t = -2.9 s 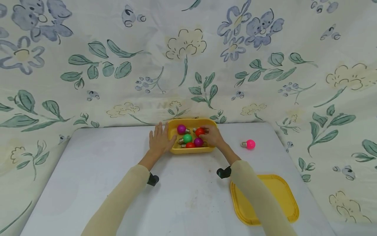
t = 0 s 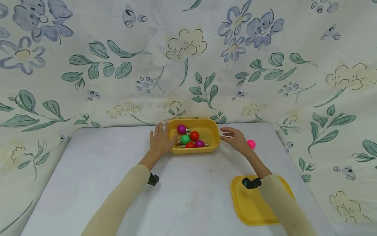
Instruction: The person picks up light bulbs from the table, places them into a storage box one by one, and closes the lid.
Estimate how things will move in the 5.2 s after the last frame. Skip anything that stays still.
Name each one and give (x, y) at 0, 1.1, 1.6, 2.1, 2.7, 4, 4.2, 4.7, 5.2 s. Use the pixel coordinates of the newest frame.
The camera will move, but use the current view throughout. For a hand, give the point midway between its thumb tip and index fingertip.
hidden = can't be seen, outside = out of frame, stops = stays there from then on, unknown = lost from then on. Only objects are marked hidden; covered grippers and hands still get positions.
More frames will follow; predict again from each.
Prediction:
pink light bulb: (251, 144) (251, 144) (250, 144) (246, 142) (233, 134) (207, 127) (207, 128) (205, 130) (205, 130)
right hand: (211, 133) (240, 139) (239, 143) (235, 141) (223, 133) (197, 127) (197, 128) (195, 129) (194, 130)

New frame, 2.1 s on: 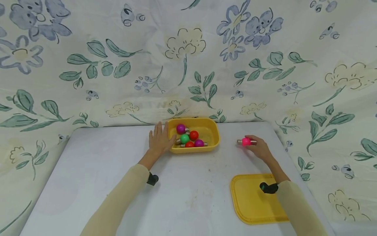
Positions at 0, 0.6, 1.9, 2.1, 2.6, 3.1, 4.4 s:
pink light bulb: (245, 142) (233, 133) (206, 127) (206, 127) (205, 129) stops
right hand: (235, 141) (223, 132) (197, 126) (196, 127) (194, 129) stops

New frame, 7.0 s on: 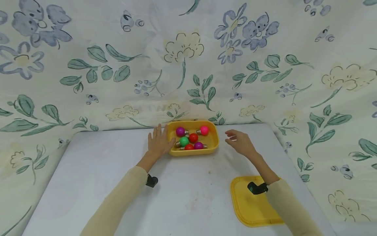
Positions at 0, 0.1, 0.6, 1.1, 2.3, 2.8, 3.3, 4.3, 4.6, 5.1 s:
yellow box lid: (263, 201) (263, 201) (263, 201) (263, 201) (263, 201) (263, 200) (258, 196) (233, 184) (226, 178) (215, 166)
left hand: (162, 131) (162, 131) (179, 146) (202, 184) (221, 196) (223, 197) (217, 188) (194, 175) (188, 171) (176, 160)
right hand: (216, 137) (217, 137) (234, 149) (253, 167) unknown

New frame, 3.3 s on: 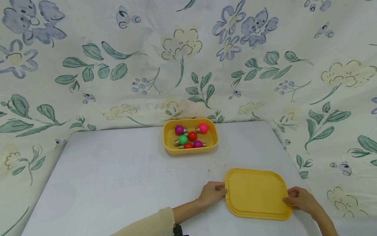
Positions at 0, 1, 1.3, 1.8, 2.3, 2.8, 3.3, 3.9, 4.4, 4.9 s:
yellow box lid: (257, 194) (232, 182) (226, 177) (214, 165) (206, 158) (203, 153) (202, 148) (202, 144) stops
left hand: (216, 186) (194, 174) (188, 170) (175, 159) (168, 151) (164, 149) (162, 147) (164, 146) (163, 143) (161, 140)
right hand: (273, 195) (247, 182) (242, 174) (231, 161) (224, 153) (223, 149) (223, 146) (219, 141) (220, 138) (221, 137)

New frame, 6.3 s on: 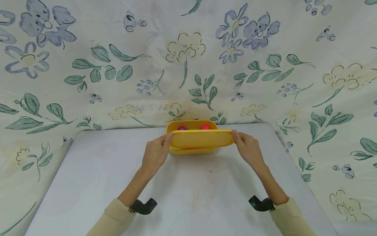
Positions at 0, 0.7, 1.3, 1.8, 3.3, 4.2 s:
yellow box lid: (201, 139) (197, 136) (197, 136) (197, 134) (193, 134) (193, 134)
right hand: (222, 133) (219, 133) (215, 135) (214, 134) (206, 137) (205, 138)

